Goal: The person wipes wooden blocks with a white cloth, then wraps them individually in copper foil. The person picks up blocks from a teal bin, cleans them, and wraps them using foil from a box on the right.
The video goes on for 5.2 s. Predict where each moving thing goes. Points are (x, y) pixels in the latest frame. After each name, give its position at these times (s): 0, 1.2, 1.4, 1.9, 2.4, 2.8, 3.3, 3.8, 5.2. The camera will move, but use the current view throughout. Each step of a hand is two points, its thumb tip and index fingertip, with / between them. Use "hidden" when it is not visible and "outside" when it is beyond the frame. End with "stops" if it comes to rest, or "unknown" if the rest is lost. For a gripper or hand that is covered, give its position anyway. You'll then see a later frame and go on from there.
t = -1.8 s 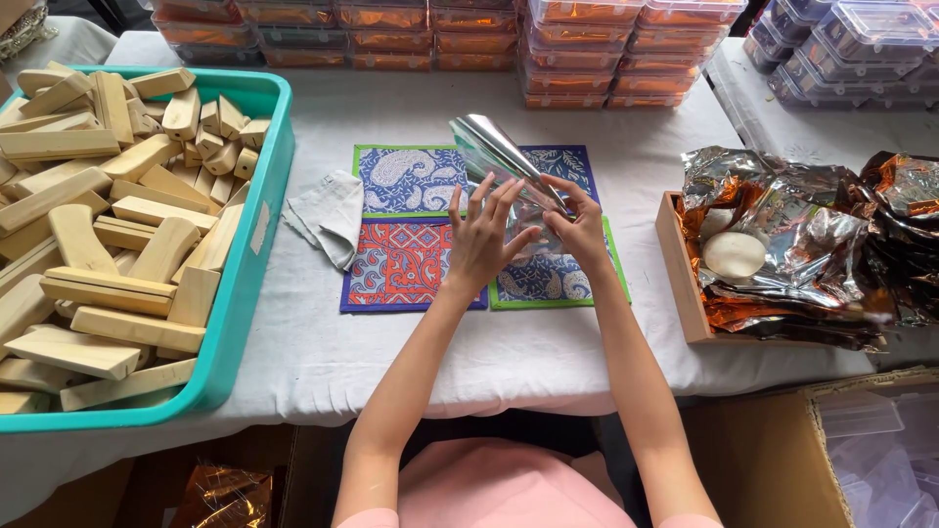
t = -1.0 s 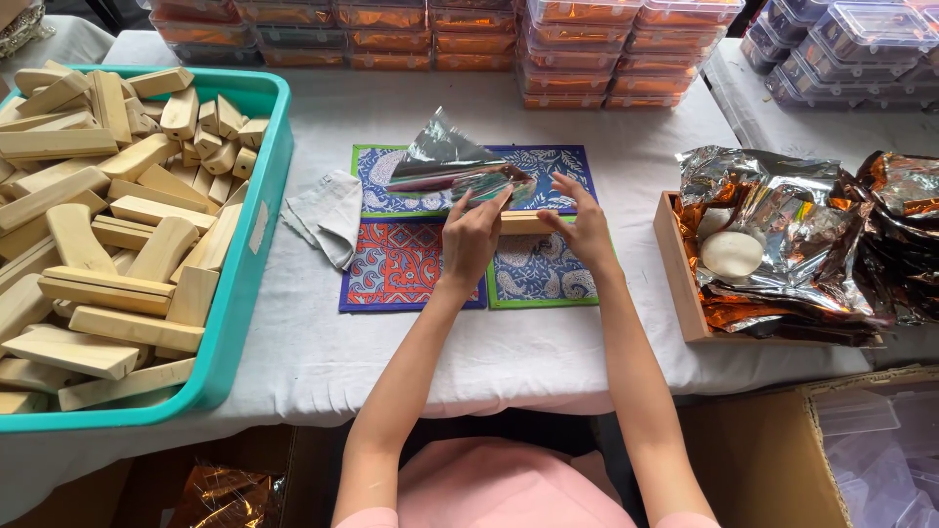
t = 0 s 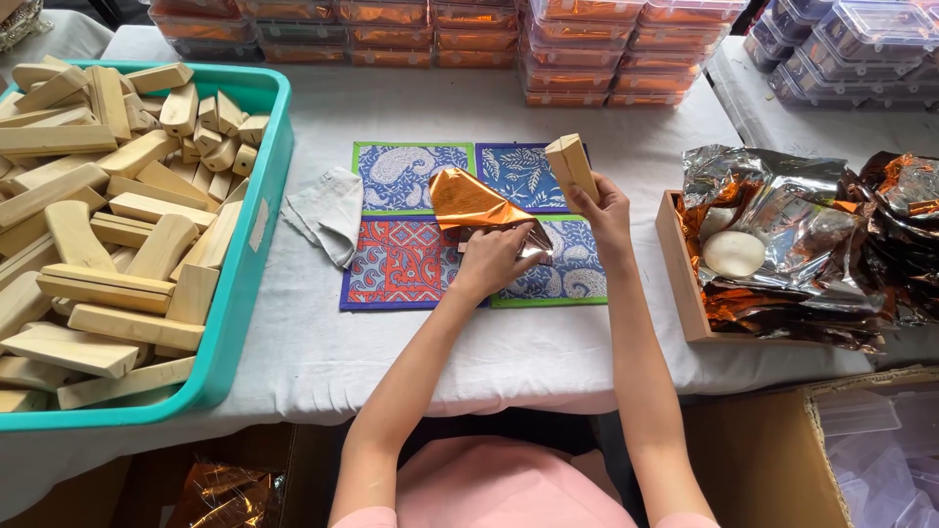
copper and silver foil sheet: (481, 208) (498, 179) (492, 193) stops
stacked pair of wooden blocks: (572, 172) (518, 225) (511, 223) (499, 225) (501, 232) (501, 233) (496, 223) stops
left hand: (541, 254)/(530, 224) (501, 242)/(499, 210) (494, 242)/(490, 211) (478, 241)/(478, 211) (491, 244)/(491, 215) (490, 244)/(489, 215) (492, 231)/(477, 212) (495, 246)/(485, 205) (501, 251)/(495, 240)
right hand: (574, 186)/(579, 169) (524, 242)/(522, 212) (522, 243)/(521, 208) (524, 249)/(521, 201) (528, 252)/(526, 213) (522, 263)/(526, 206) (513, 241)/(510, 205) (514, 246)/(512, 206) (506, 258)/(511, 209)

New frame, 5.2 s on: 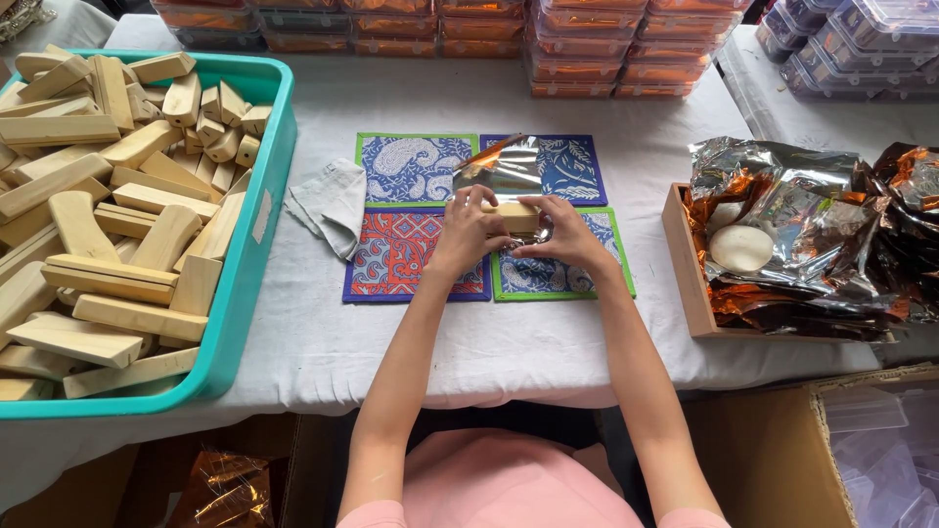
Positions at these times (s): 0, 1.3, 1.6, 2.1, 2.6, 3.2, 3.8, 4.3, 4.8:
copper and silver foil sheet: (500, 182) (506, 185) (502, 183) (511, 194) (508, 198) (501, 200) (513, 206) (515, 209) (519, 212)
left hand: (508, 245)/(502, 233) (505, 239)/(495, 217) (519, 244)/(517, 220) (515, 243)/(518, 219) (516, 235)/(515, 217) (485, 219)/(464, 217) (505, 244)/(507, 205) (512, 246)/(504, 217) (517, 238)/(500, 206)
right hand: (512, 252)/(518, 202) (532, 225)/(530, 214) (530, 225)/(528, 215) (535, 221)/(535, 219) (525, 245)/(524, 218) (525, 239)/(524, 212) (526, 229)/(529, 208) (522, 250)/(525, 213) (528, 248)/(532, 212)

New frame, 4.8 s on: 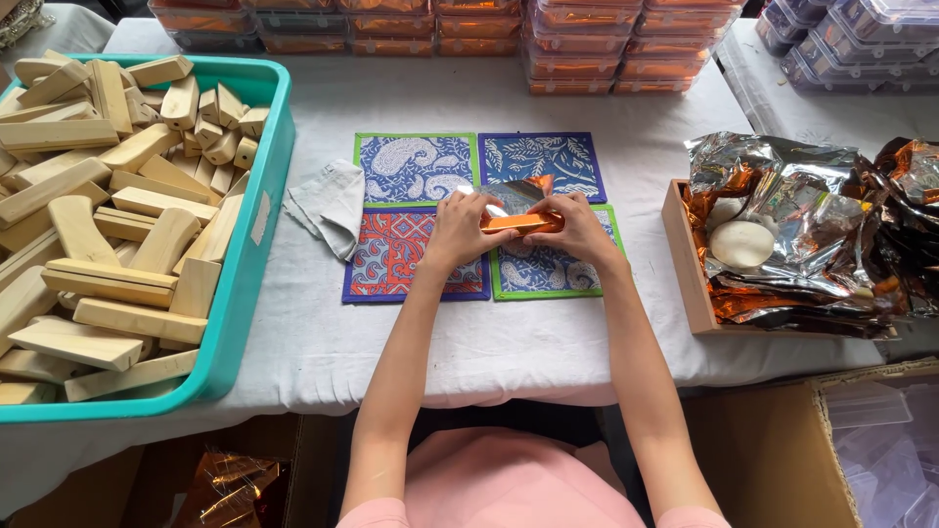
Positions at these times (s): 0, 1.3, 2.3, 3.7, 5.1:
copper and silver foil sheet: (516, 211) (516, 228) (519, 192) (513, 211) (533, 188)
stacked pair of wooden blocks: (518, 223) (516, 231) (519, 195) (513, 211) (533, 188)
left hand: (515, 236)/(498, 205) (501, 222)/(488, 218) (513, 195)/(518, 192) (511, 204)/(504, 186) (524, 225)/(506, 200)
right hand: (526, 247)/(530, 211) (524, 218)/(531, 192) (553, 190)/(538, 170) (528, 214)/(530, 210) (612, 176)/(543, 183)

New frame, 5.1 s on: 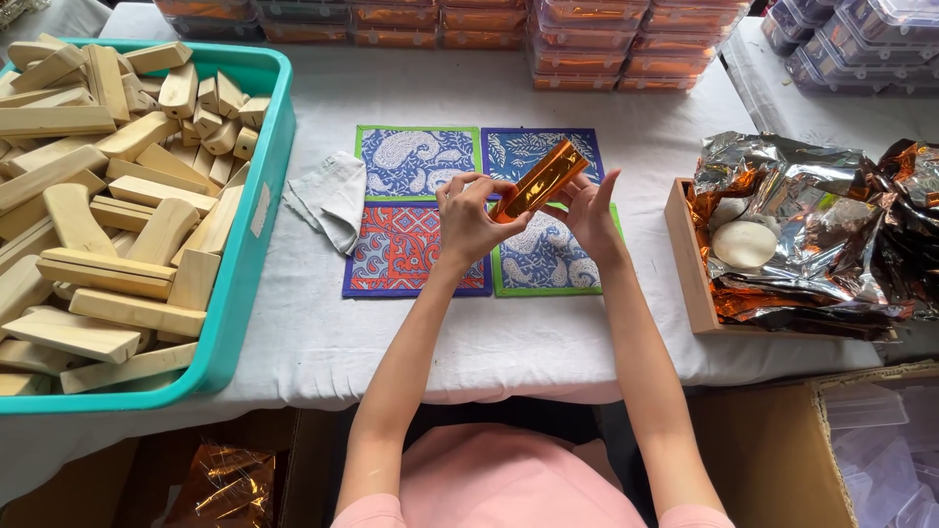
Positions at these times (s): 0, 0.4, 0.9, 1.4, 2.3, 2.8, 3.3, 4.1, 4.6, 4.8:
copper and silver foil sheet: (538, 182) (543, 189) (541, 200) (541, 193) (538, 202) (544, 199) (455, 155) (428, 146) (420, 146) (420, 146)
stacked pair of wooden blocks: (538, 182) (543, 189) (541, 200) (541, 193) (538, 202) (544, 199) (455, 155) (428, 146) (420, 146) (420, 146)
white cloth: (327, 198) (327, 198) (327, 198) (327, 198) (327, 198) (327, 198) (327, 198) (327, 198) (324, 185) (344, 138)
left hand: (529, 219)/(511, 193) (533, 226)/(516, 207) (534, 219)/(519, 202) (526, 217)/(532, 174) (534, 214)/(517, 182) (540, 221)/(511, 188) (459, 164)/(419, 152) (423, 144)/(402, 145) (343, 183)/(334, 166) (345, 153)/(335, 134)
right hand: (619, 170)/(549, 177) (546, 196)/(547, 159) (559, 180)/(558, 170) (546, 186)/(561, 178) (552, 183)/(571, 158) (558, 186)/(574, 149) (557, 175)/(567, 163) (563, 174)/(564, 165) (558, 176)/(560, 165) (553, 174)/(554, 165)

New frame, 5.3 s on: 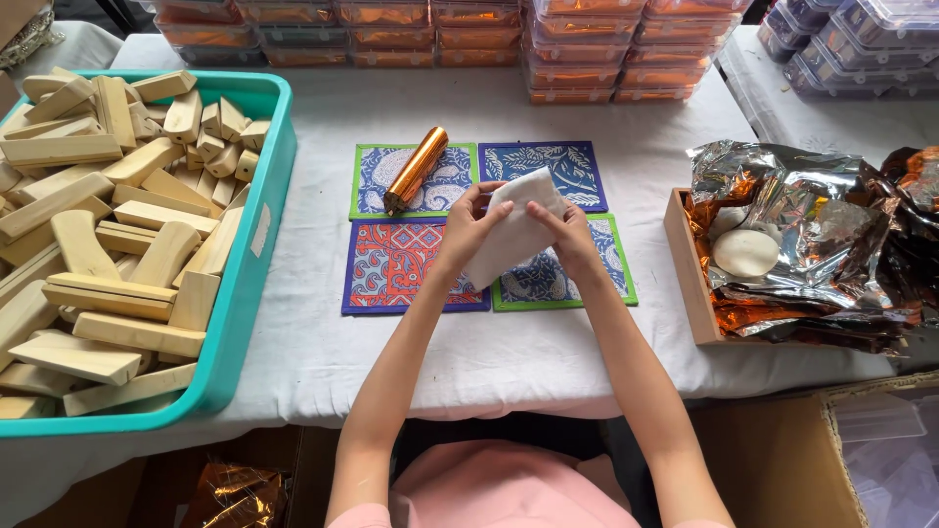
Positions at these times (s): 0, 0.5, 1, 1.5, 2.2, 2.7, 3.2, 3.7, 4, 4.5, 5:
white cloth: (515, 224) (526, 238) (531, 236) (528, 238) (528, 238) (528, 238) (528, 238) (528, 238) (528, 238) (539, 231) (536, 201)
flat wooden block: (111, 286) (111, 286) (111, 286) (111, 286) (111, 286) (104, 292) (47, 229) (154, 276) (139, 227) (445, 189) (499, 197)
flat wooden block: (106, 302) (106, 302) (106, 302) (106, 302) (106, 302) (101, 307) (68, 231) (165, 286) (154, 242) (442, 218) (461, 205)
left hand: (510, 206)/(506, 183) (490, 219)/(476, 186) (499, 216)/(486, 179) (236, 130)/(214, 115) (165, 205)/(126, 185) (127, 316)/(94, 280) (84, 216)/(32, 217) (203, 301)/(174, 252) (197, 248)/(145, 217) (476, 205)/(447, 174) (516, 195)/(500, 180)
right hand: (531, 208)/(528, 198) (557, 208)/(584, 170) (484, 243)/(496, 205) (486, 244)/(498, 206) (484, 246)/(497, 206) (484, 245)/(496, 206) (484, 245)/(496, 207) (484, 245)/(496, 207) (486, 247)/(496, 208) (499, 235)/(493, 212) (572, 188)/(533, 184)

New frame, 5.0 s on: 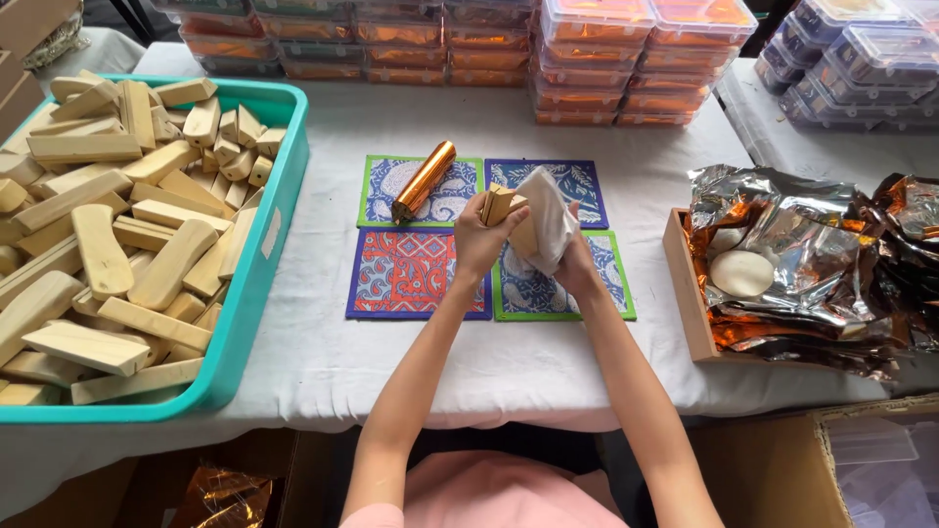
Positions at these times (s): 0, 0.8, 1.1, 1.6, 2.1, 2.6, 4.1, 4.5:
white cloth: (544, 217) (556, 219) (544, 226) (564, 204) (541, 213) (555, 218) (533, 226) (544, 216)
flat wooden block: (512, 210) (542, 199) (526, 215) (558, 230) (541, 214) (538, 223) (526, 211) (525, 216)
flat wooden block: (493, 210) (484, 245) stops
left hand: (527, 209)/(512, 194) (524, 221)/(508, 190) (520, 214)/(510, 194) (551, 248)/(546, 233) (557, 253)/(517, 191) (535, 230)/(532, 209) (535, 247)/(523, 183) (518, 225)/(507, 211)
right hand: (580, 205)/(542, 200) (580, 200)/(562, 201) (554, 209)/(544, 213) (589, 196)/(574, 192) (560, 204)/(541, 195) (566, 202)/(557, 202) (549, 207)/(535, 203) (562, 204)/(543, 199)

